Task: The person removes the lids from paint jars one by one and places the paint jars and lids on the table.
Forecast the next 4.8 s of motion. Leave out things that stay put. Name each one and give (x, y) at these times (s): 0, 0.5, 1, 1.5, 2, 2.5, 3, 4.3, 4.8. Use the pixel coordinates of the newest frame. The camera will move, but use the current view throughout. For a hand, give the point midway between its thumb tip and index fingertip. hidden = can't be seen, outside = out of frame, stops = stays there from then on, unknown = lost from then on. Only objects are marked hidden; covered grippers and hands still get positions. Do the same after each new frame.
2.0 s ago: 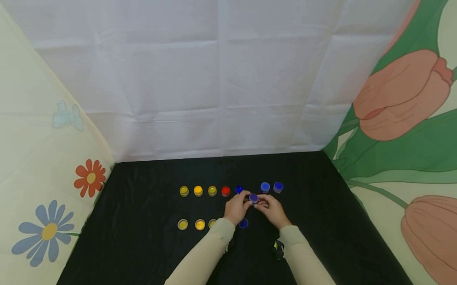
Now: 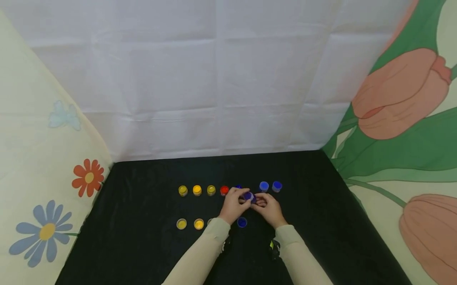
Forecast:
purple paint jar: (253, 200) (253, 196) (252, 193) (252, 191) stops
purple paint jar lid: (248, 196) (250, 207) (254, 218) (257, 219) (258, 219) (259, 219) hidden hidden (260, 221)
light blue paint jar: (264, 188) (264, 188) (264, 188) (264, 188) (264, 188) (264, 188) (264, 188) (265, 201) (265, 201)
light blue paint jar lid: (264, 185) (264, 185) (264, 185) (264, 185) (264, 185) (264, 185) (264, 185) (266, 197) (266, 197)
left hand: (260, 196) (263, 208) (264, 219) (265, 221) (264, 220) (268, 215) (271, 201) stops
right hand: (262, 201) (264, 198) (264, 196) (264, 195) (264, 194) (267, 196) (280, 193) stops

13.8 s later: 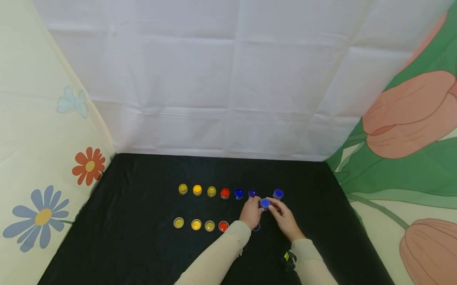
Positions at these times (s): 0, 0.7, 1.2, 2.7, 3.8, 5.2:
light blue paint jar: (264, 207) (264, 207) (264, 206) (267, 199) stops
light blue paint jar lid: (265, 203) (264, 203) (265, 202) (272, 222) (267, 226) hidden
left hand: (272, 206) (272, 205) (272, 206) (271, 200) (272, 203) (288, 205)
right hand: (277, 202) (277, 203) (277, 202) (280, 222) (275, 226) (297, 198)

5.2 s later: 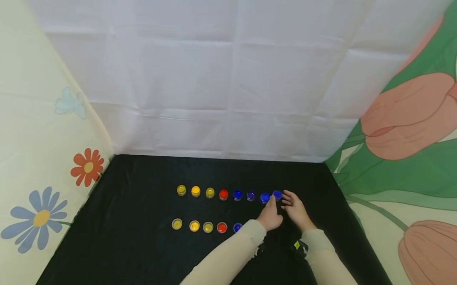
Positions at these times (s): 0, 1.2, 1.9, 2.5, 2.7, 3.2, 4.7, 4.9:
dark blue paint jar: (276, 197) (281, 207) (280, 210) stops
dark blue paint jar lid: (277, 194) (281, 204) stops
right hand: (295, 200) (294, 206) (292, 210) stops

